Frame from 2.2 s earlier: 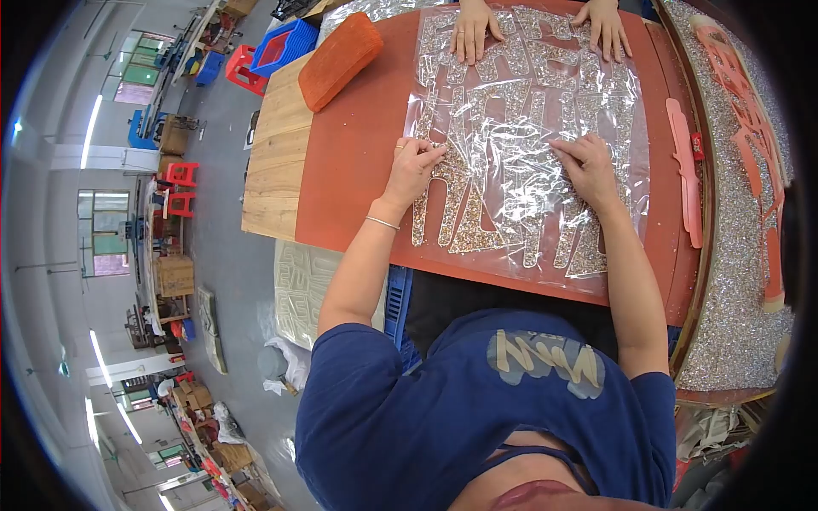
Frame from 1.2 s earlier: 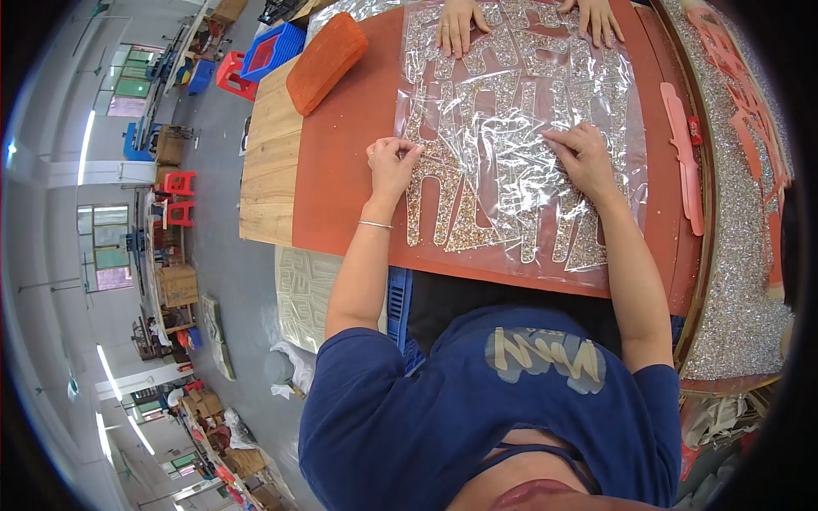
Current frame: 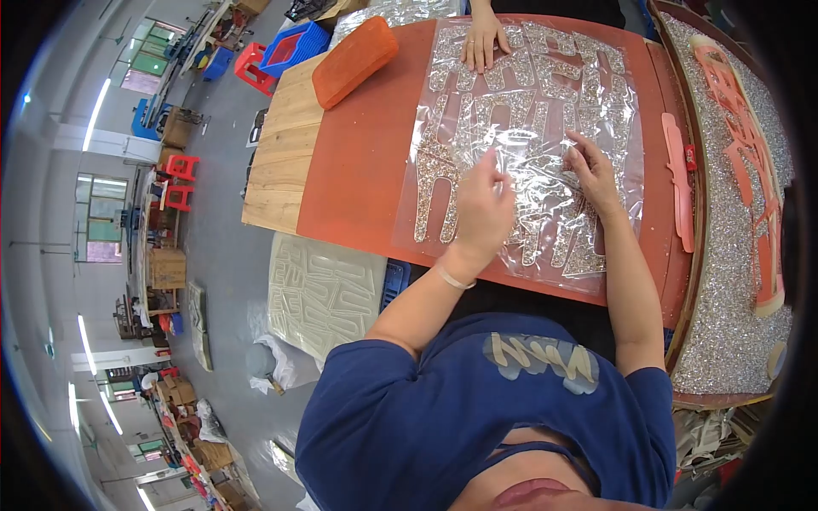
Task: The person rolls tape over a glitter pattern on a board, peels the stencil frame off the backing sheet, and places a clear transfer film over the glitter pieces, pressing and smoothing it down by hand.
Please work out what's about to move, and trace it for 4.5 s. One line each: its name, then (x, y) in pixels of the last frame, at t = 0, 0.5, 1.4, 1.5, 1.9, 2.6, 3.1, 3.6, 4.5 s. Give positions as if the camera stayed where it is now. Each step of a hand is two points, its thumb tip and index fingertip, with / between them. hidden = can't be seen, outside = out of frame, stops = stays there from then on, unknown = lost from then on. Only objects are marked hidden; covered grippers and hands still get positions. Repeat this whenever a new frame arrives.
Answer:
clear sheet with glitter pieces: (525, 143) (524, 143) (528, 143) (526, 141) (527, 145) (556, 110) hidden hidden hidden
clear sheet with outlined pattern shapes: (325, 291) (325, 291) (325, 291) (325, 291) (325, 291) (325, 291) (325, 291) (315, 300) (224, 285)
left hand: (507, 183)/(490, 151) (409, 232)/(388, 221) (481, 176)/(444, 134) (479, 169)/(438, 139) (474, 177)/(435, 149) (390, 296)/(357, 283) (389, 289)/(364, 276) (368, 290)/(365, 290) (202, 270)/(204, 265)
right hand: (569, 153)/(564, 135) (570, 152)/(565, 141) (571, 149)/(565, 142) (573, 148)/(567, 141) (571, 153)/(565, 145) (720, 283)/(724, 280) (715, 290)/(718, 289) (719, 280)/(725, 280) (717, 274)/(719, 269)

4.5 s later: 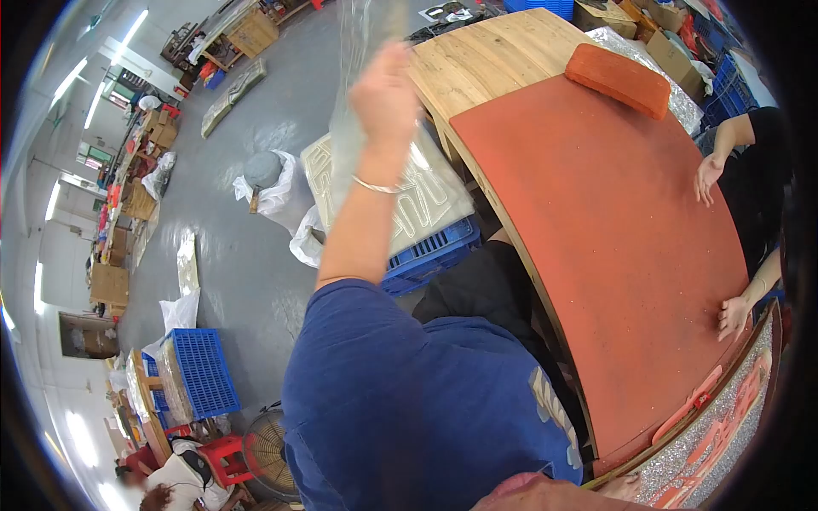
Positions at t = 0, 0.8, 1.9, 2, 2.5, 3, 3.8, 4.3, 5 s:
clear sheet with outlined pattern shapes: (371, 89) (651, 251) (667, 275) (659, 282) stops
left hand: (410, 56)/(405, 54) (591, 385)/(607, 379) (597, 408)/(621, 396) (595, 406)/(614, 398) (593, 409)/(609, 401) (652, 226)/(653, 224) (604, 127)/(605, 133) (605, 133)/(602, 132) (602, 138)/(595, 131)
right hand: (639, 475)/(641, 474) (637, 477)/(646, 474) (632, 474)/(628, 476) (635, 473)/(631, 474) (643, 475)/(648, 475) (638, 476)/(646, 475) (640, 457)/(638, 471) (643, 459)/(652, 463) (666, 461)/(687, 440)

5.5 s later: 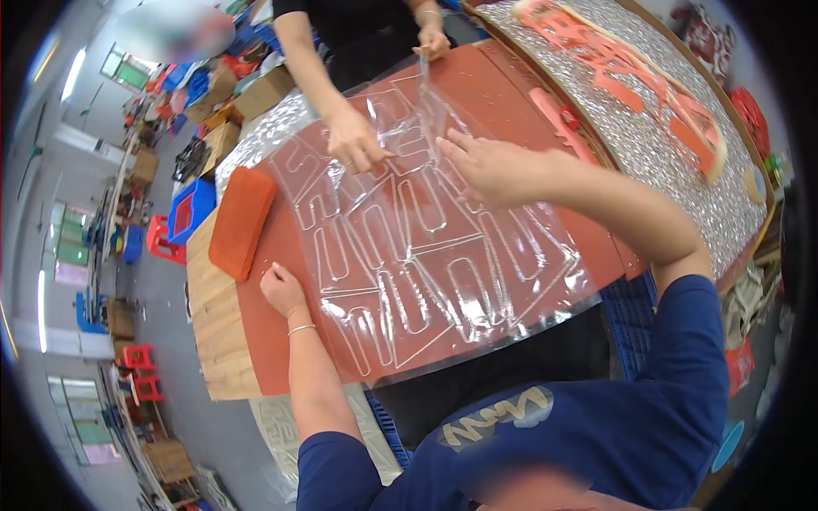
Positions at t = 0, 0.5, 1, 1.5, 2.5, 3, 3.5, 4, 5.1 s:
clear sheet with outlined pattern shapes: (428, 224) (432, 202) (425, 213) (427, 215) (422, 219) stops
left hand: (276, 264)/(277, 271) (278, 260)/(277, 265) (282, 258)/(278, 261) (355, 161)/(335, 147) (328, 148)/(316, 142) (327, 143)/(311, 136) (320, 156)/(318, 143) (317, 166)/(315, 157) (315, 173)/(316, 173)
right hand: (466, 194)/(447, 139) (410, 121)/(391, 95) (405, 130)/(394, 113) (418, 145)/(402, 130) (408, 190)/(390, 174) (424, 221)/(396, 205) (436, 232)/(408, 219) (443, 225)/(418, 211) (439, 227)/(417, 214)

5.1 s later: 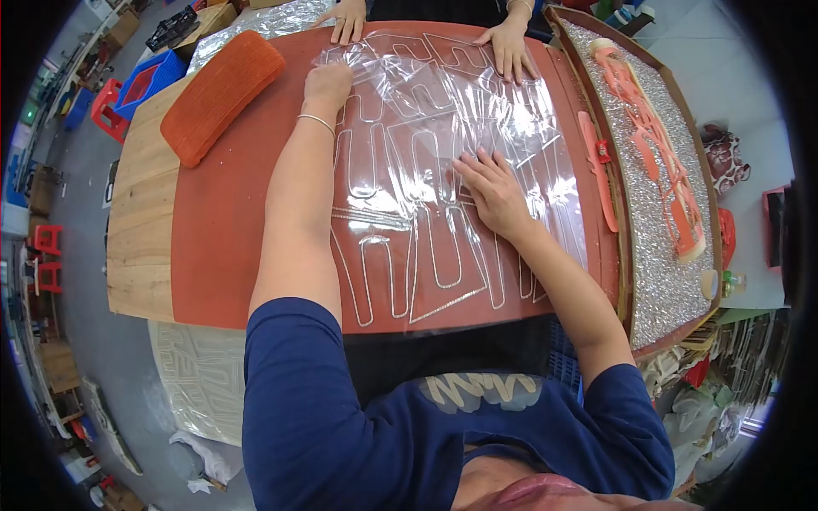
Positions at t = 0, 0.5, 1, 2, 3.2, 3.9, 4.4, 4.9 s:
thin clear plastic film: (445, 169) (435, 175) (427, 256) (433, 309) (381, 306) (314, 301) (263, 326) (257, 390)
left hand: (340, 73)/(339, 73) (305, 156)/(306, 158) (308, 343)/(306, 339) (505, 424)/(523, 394) (319, 482)/(329, 482) (173, 454)/(174, 430) (159, 457)/(150, 448) outside/(183, 510)
right hand: (471, 186)/(457, 163) (522, 235)/(513, 217) (538, 364)/(527, 354) (530, 414)/(528, 425) (568, 270)/(579, 244) (475, 372)/(478, 348) (384, 436)/(362, 413) (360, 473)/(346, 462)

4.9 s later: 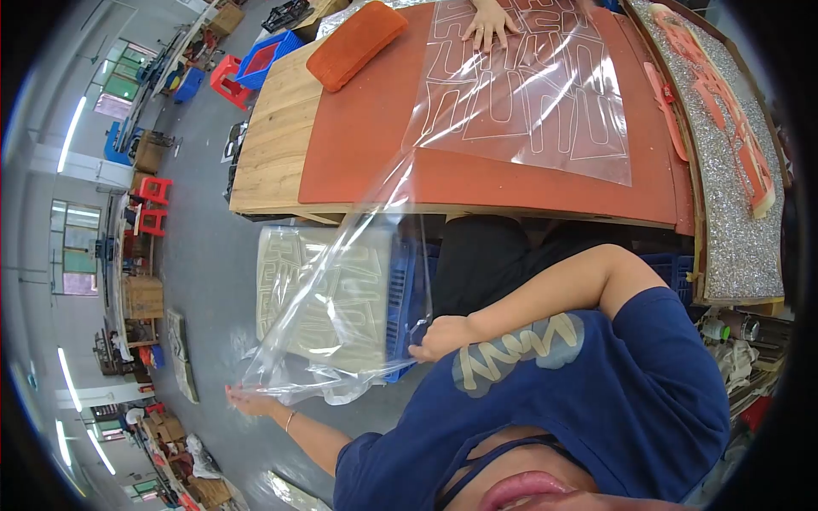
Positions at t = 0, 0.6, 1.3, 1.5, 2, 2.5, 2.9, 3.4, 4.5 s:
clear sheet with outlined pattern shapes: (524, 79) (524, 79) (524, 79) (524, 79) (524, 79) (524, 79) (518, 94) (520, 97) (525, 94)
thin clear plastic film: (351, 294) (242, 313) (282, 167) (291, 161) (304, 153) stops
left hand: (228, 394)/(225, 387) (106, 317)/(100, 315) (145, 92)/(147, 92) (335, 150)/(328, 156) (361, 162)/(353, 162) (425, 92)/(420, 104) (425, 87)/(431, 95) (434, 86)/(434, 95) (432, 92)/(434, 97)
right hand: (427, 360)/(417, 348) (338, 320)/(342, 309) (367, 159)/(373, 155) (368, 157)/(372, 151) (421, 119)/(418, 108) (456, 123)/(443, 106) (454, 123)/(443, 104) (454, 122)/(444, 105) (461, 105)/(449, 95)

